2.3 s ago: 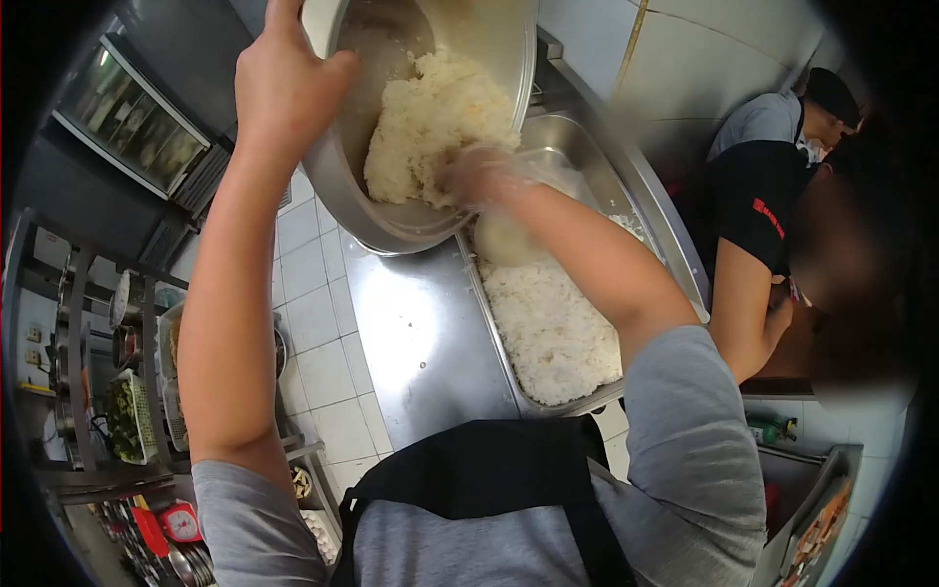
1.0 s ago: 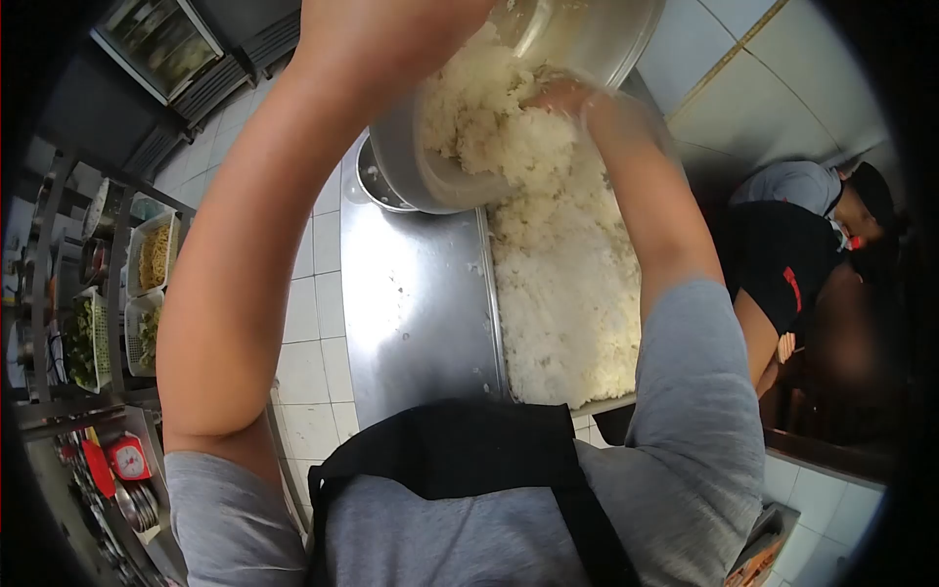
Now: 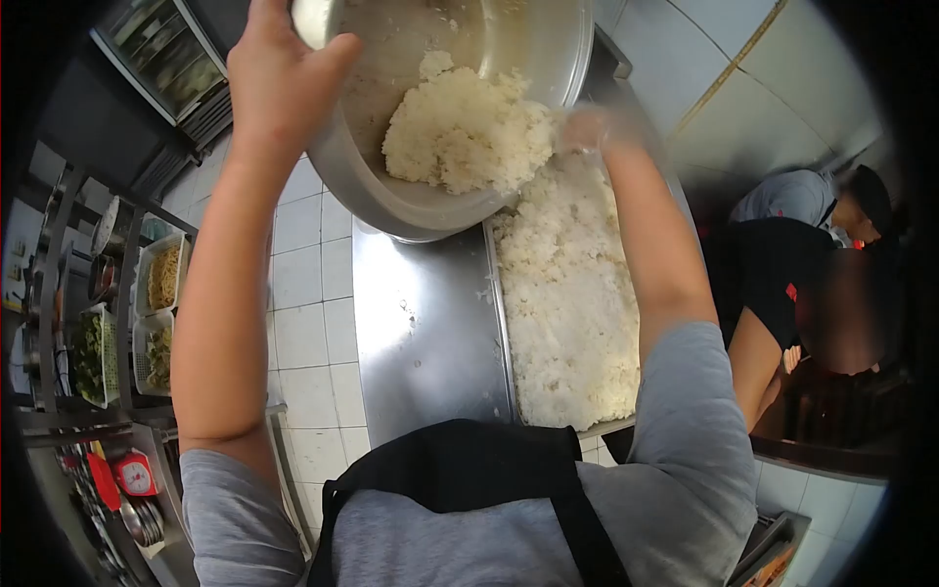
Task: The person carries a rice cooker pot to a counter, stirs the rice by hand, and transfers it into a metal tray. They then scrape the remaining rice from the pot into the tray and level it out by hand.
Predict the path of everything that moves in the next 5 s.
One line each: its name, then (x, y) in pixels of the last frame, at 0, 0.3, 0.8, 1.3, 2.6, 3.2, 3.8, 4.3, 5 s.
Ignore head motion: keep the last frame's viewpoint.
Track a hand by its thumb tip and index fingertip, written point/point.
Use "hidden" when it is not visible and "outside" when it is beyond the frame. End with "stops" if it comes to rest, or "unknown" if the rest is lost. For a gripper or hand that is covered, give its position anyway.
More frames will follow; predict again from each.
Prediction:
large metal rice cooker pot: (445, 85) (430, 73) (433, 89) (467, 96) (451, 70) (466, 100) (469, 80) (433, 102) (453, 91)
cooked white rice: (467, 132) (450, 142) (482, 129) (498, 140) (485, 135) (561, 223) (569, 237) (566, 213) (566, 213)
left hand: (337, 35)/outside (336, 37)/outside (335, 53)/(310, 16) (372, 33)/outside (387, 28)/outside (391, 34)/outside (399, 31)/outside (372, 43)/(347, 6) (415, 35)/outside
right hand: (567, 139)/(567, 139) (389, 104)/(392, 100) (456, 179)/(451, 154) (607, 190)/(610, 185) (458, 88)/(472, 84) (595, 172)/(593, 167) (536, 183)/(533, 176) (571, 124)/(569, 119) (464, 175)/(458, 166)

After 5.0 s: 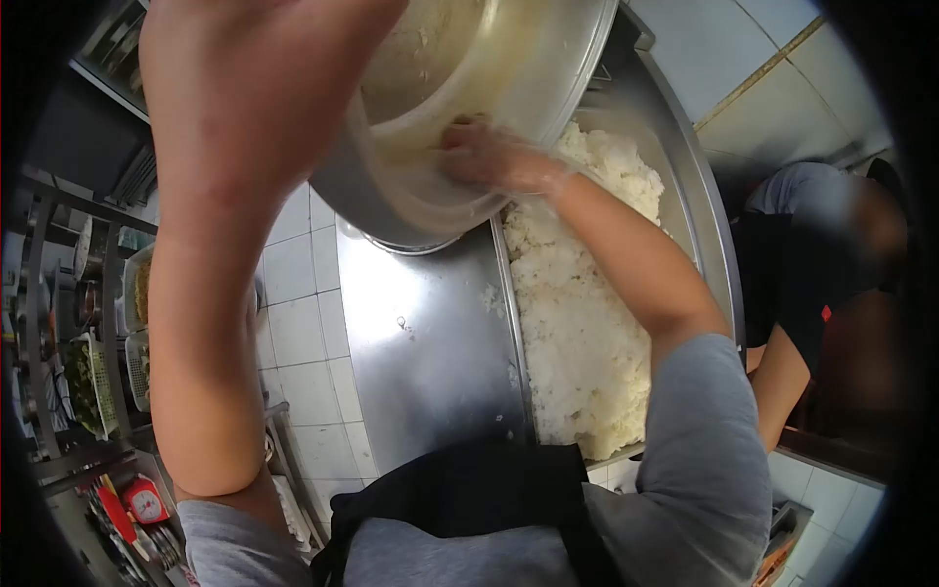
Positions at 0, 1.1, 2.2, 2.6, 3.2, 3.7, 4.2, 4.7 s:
large metal rice cooker pot: (455, 88) (135, 372) (269, 425) (286, 418) (280, 420) (267, 422) (280, 424) (285, 444)
right hand: (465, 171)/(456, 158) (456, 288)/(456, 280) (565, 195)/(557, 156) (598, 156)/(589, 143) (612, 142)/(614, 128) (449, 233)/(450, 235) (649, 176)/(644, 170) (544, 131)/(545, 128)

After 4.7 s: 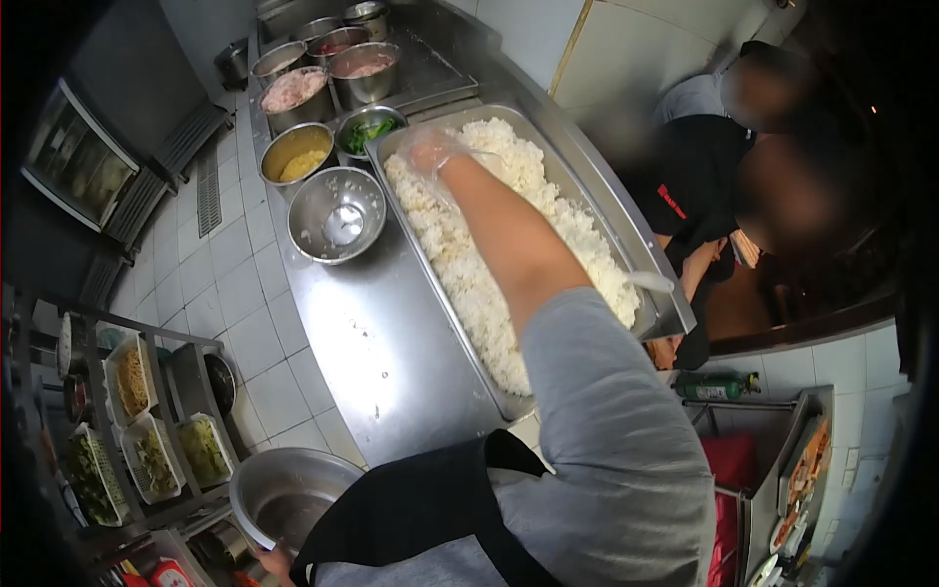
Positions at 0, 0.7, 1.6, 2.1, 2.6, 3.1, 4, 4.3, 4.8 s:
large metal rice cooker pot: (296, 506) (307, 501) (303, 493) (295, 479) (297, 485) (302, 495) (298, 453) stops
left hand: (280, 541)/(262, 544) (295, 535)/(280, 542) (286, 520)/(268, 525) (276, 507)/(257, 506) (282, 520)/(260, 515) (284, 519)/(264, 517) (274, 476)/(255, 472) (274, 465)/(255, 462) (268, 467)/(250, 463)
right hand: (408, 161)/(410, 157) (496, 127)/(486, 112) (431, 188)/(439, 188) (532, 161)/(529, 160) (447, 201)/(453, 190) (455, 160)/(451, 150) (431, 201)/(439, 199) (436, 161)/(439, 155) (434, 181)/(446, 182)

